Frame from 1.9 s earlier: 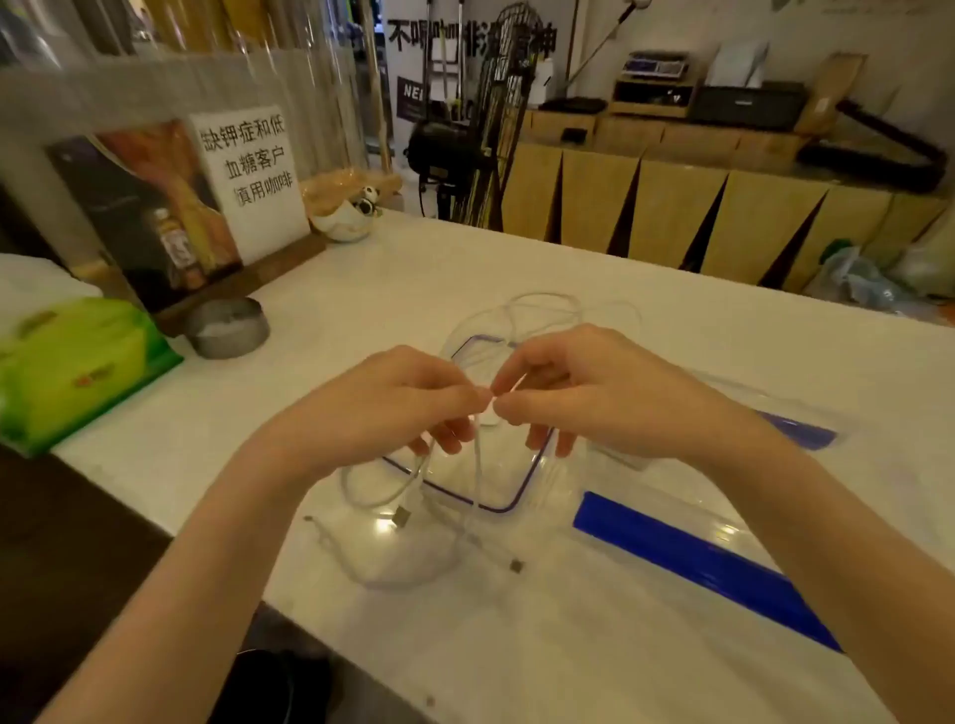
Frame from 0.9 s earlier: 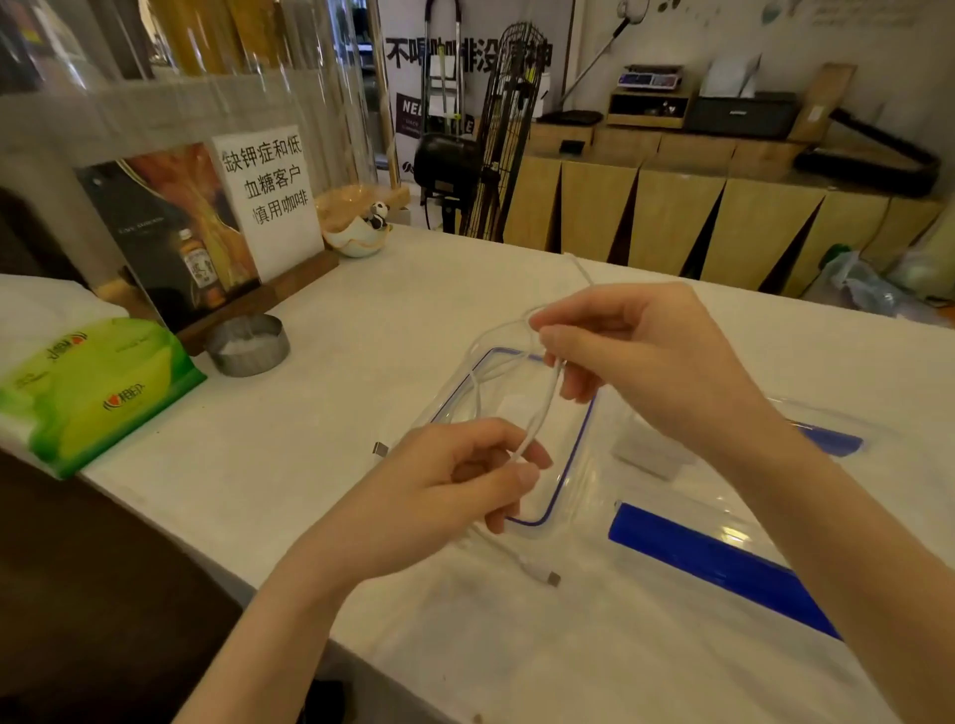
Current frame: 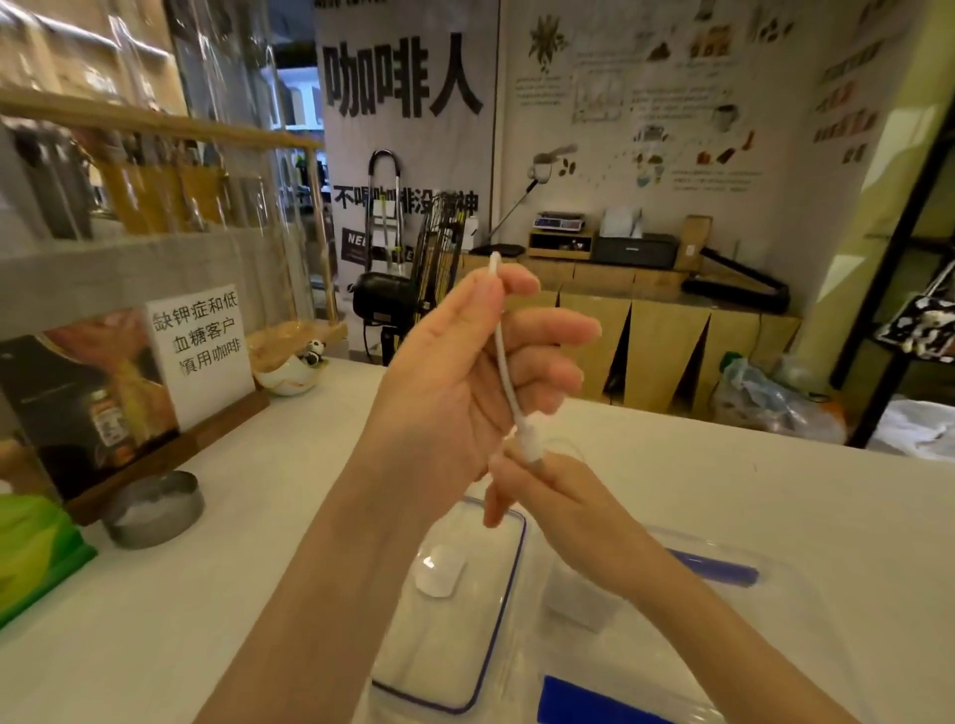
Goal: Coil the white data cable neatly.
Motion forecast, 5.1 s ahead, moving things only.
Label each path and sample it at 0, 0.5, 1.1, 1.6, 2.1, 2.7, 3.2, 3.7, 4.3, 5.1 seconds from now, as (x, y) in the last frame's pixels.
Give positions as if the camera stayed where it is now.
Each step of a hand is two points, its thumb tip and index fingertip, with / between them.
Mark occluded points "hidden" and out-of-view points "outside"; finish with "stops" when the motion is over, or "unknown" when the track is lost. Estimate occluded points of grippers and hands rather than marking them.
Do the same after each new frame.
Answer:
white data cable: (515, 403) (509, 472) (583, 412) (508, 458) (479, 456) (467, 425) (450, 410) (381, 345) (374, 479) (359, 410)
left hand: (492, 277)/(548, 296) (516, 365)/(543, 393) (538, 350)/(589, 400) (441, 299)/(470, 313) (459, 343)/(485, 377) (460, 397)/(470, 446) (420, 341)/(417, 382) (312, 250)/(345, 280) (377, 346)/(399, 386) (314, 334)/(337, 362)
right hand: (489, 452)/(467, 495) (531, 482)/(513, 496) (602, 377)/(586, 357) (503, 491)/(468, 452) (493, 465)/(458, 447) (464, 417)/(452, 402) (456, 379)/(421, 359) (373, 446)/(326, 431) (365, 519)/(314, 510) (438, 426)/(404, 430)

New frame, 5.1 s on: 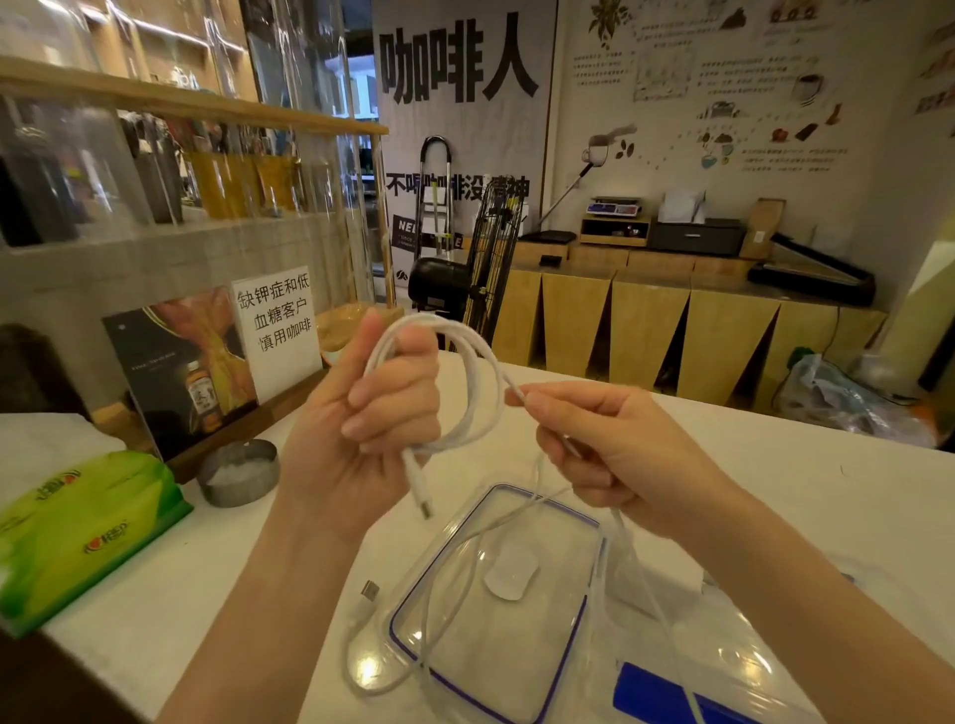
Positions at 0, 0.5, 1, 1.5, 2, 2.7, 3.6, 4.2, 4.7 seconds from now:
white data cable: (455, 385) (455, 433) (514, 492) (506, 434) (517, 450) (562, 434) (549, 478) (549, 471) (547, 450)
left hand: (415, 308)/(442, 335) (445, 330)/(467, 358) (536, 448)/(560, 508) unknown
right hand: (530, 405)/(493, 407) (481, 489)/(444, 470) (549, 460)/(534, 439) (541, 405)/(502, 413) (527, 437)/(516, 495) (583, 424)/(559, 461) (651, 415)/(637, 433) (578, 431)/(565, 422) (580, 423)/(552, 396)

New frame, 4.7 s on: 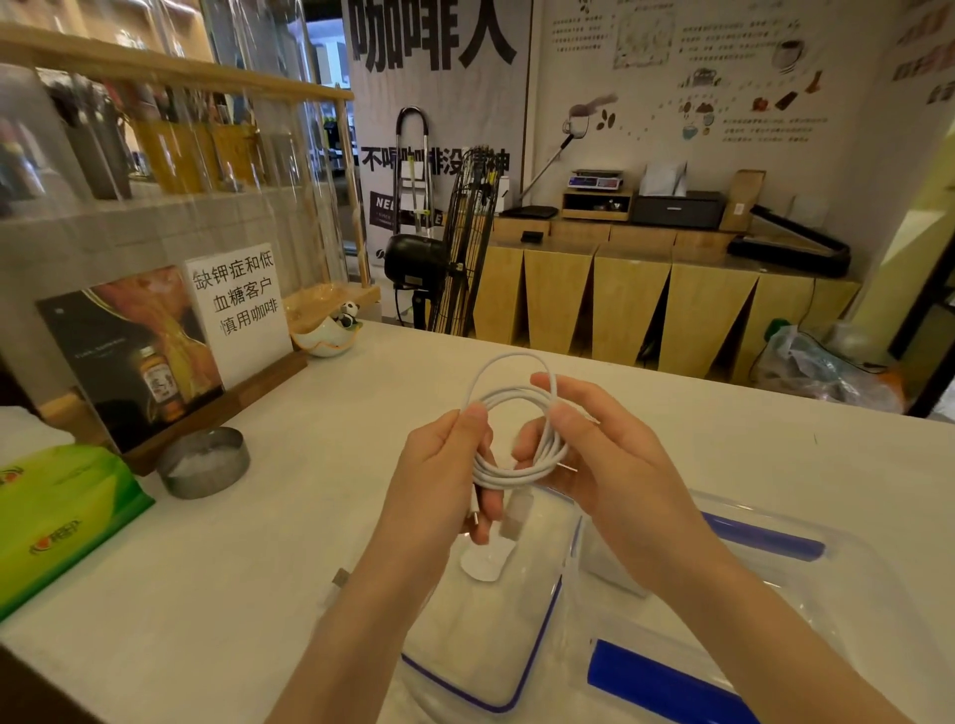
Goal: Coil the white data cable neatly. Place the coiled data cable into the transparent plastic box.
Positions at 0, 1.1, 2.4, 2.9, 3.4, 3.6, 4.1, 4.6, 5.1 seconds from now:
white data cable: (516, 430) (505, 397) (550, 430) (553, 444) (601, 444) (650, 473) (753, 579) (769, 598) (770, 604)
left hand: (480, 403)/(497, 456) (458, 381)/(488, 431) (516, 398)/(544, 422) (527, 409)/(535, 448) (547, 414)/(569, 426) (614, 450)/(620, 463) (727, 558)/(722, 577) (717, 592)/(721, 607) (715, 586)/(721, 608)
right hand: (550, 400)/(521, 373) (606, 405)/(577, 389) (537, 436)/(534, 437) (570, 436)/(552, 432) (632, 444)/(610, 440) (684, 466)/(667, 459) (774, 553)/(802, 572) (800, 546)/(820, 550) (810, 548)/(787, 526)

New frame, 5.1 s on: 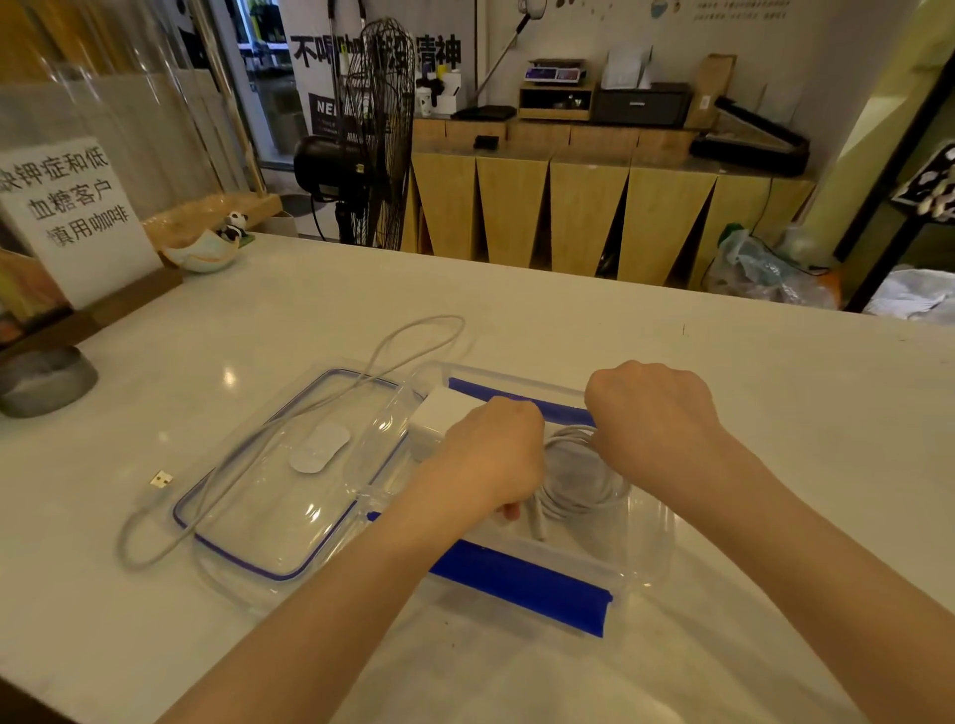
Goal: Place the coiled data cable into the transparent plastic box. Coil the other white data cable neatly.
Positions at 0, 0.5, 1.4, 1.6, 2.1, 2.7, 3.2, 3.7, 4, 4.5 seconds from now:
white data cable: (295, 417) (295, 417) (284, 452) (259, 434) (255, 291) (334, 237) (297, 292) (374, 223) (334, 221) (291, 265)
left hand: (522, 461)/(521, 479) (537, 438)/(513, 469) (202, 533)/(190, 507) (212, 506)/(203, 497) (153, 329)/(189, 368) (177, 113)/(230, 122) (214, 108)/(253, 87) (288, 185)/(279, 261) (182, 66)/(182, 91) (143, 64)/(197, 85)
right hand: (605, 421)/(594, 403) (514, 384)/(527, 388) (254, 456)/(245, 452) (231, 421)/(234, 419) (241, 273)/(235, 264) (305, 207)/(289, 214) (240, 295)/(222, 286) (336, 196)/(336, 191) (285, 205)/(254, 187) (251, 265)/(222, 256)

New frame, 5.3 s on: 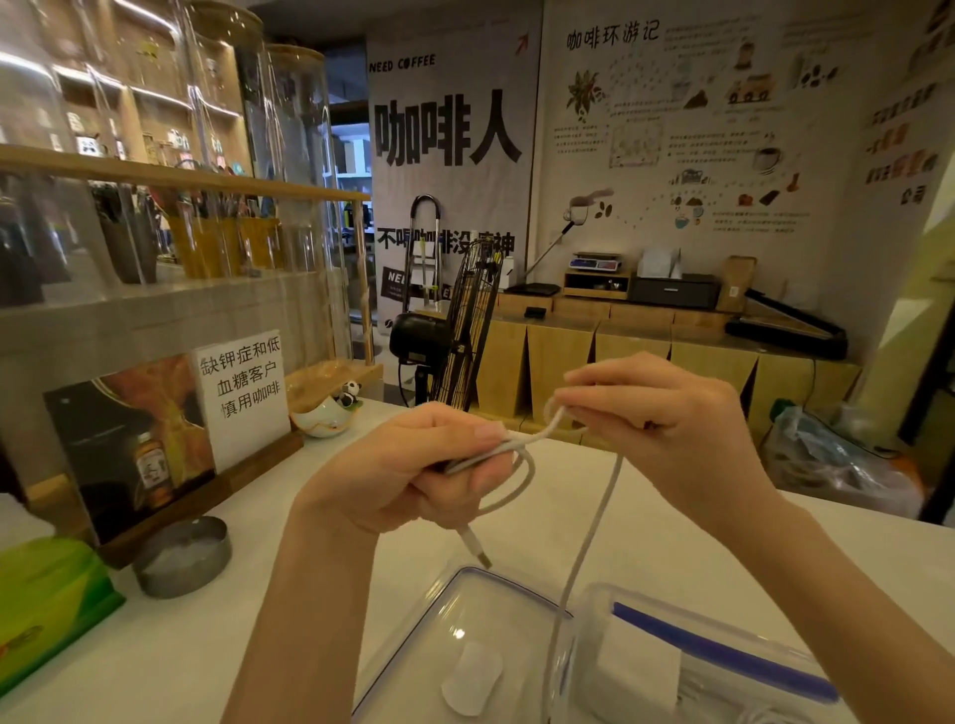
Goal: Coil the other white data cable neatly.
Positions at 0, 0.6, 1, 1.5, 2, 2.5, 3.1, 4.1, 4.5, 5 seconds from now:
white data cable: (522, 443) (464, 384) (445, 380) (465, 467) (556, 473) (507, 389) (554, 440) (513, 431) (588, 472) (586, 491)
left hand: (519, 420)/(495, 479) (420, 321)/(383, 358) (345, 315)/(367, 329) (430, 358)/(459, 378) (566, 412)/(576, 489) (467, 336)/(512, 339) (564, 415)/(574, 452) (515, 354)/(551, 374) (593, 413)/(587, 485) (606, 397)/(615, 473)
right hand: (575, 408)/(549, 389) (609, 393)/(595, 384) (557, 521)/(526, 503) (502, 533)/(515, 551) (619, 389)/(596, 382) (556, 434)/(529, 412) (545, 471)/(526, 465) (531, 493)/(501, 486) (560, 505)/(572, 489) (579, 472)/(572, 464)

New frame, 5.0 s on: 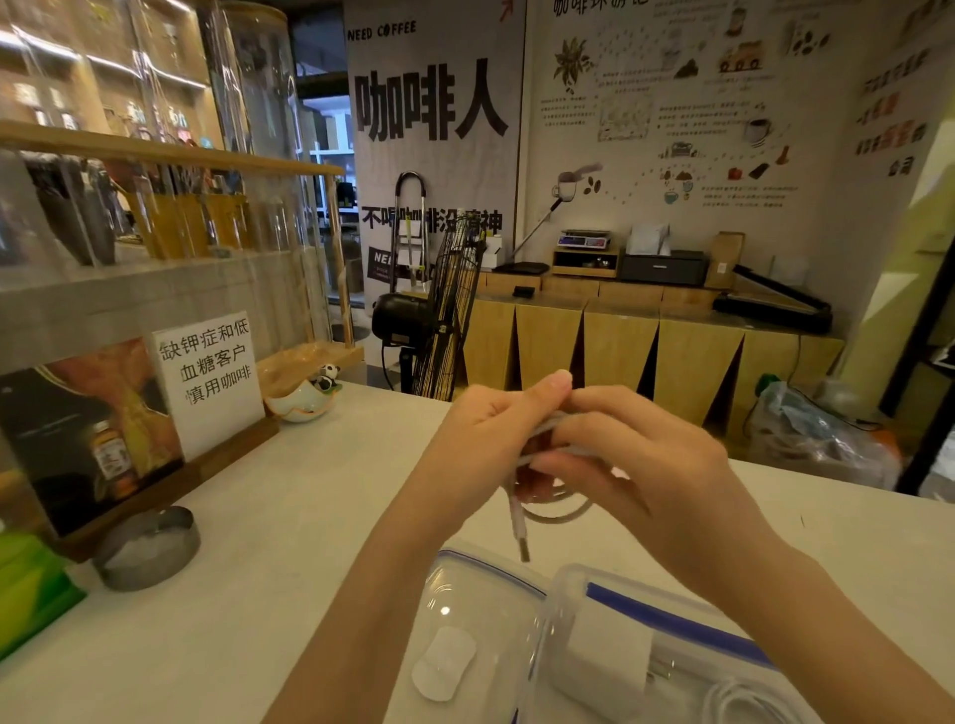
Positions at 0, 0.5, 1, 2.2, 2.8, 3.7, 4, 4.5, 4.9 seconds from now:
white data cable: (549, 475) (611, 458) (595, 471) (626, 487) (648, 483) (607, 471) (572, 522) (667, 668) outside
left hand: (569, 375)/(580, 455) (600, 439)/(606, 424) (590, 432)/(605, 433) (612, 447)/(633, 453) (630, 442)/(663, 458) (592, 426)/(620, 417) (565, 478)/(601, 467) (650, 606)/(656, 614) (656, 689)/(632, 683)
right hand: (540, 455)/(536, 446) (624, 421)/(621, 420) (627, 442)/(592, 449) (654, 469)/(644, 442) (634, 455)/(647, 407) (651, 457)/(624, 486) (654, 503)/(650, 546) (674, 652)/(672, 653) (664, 718)/outside

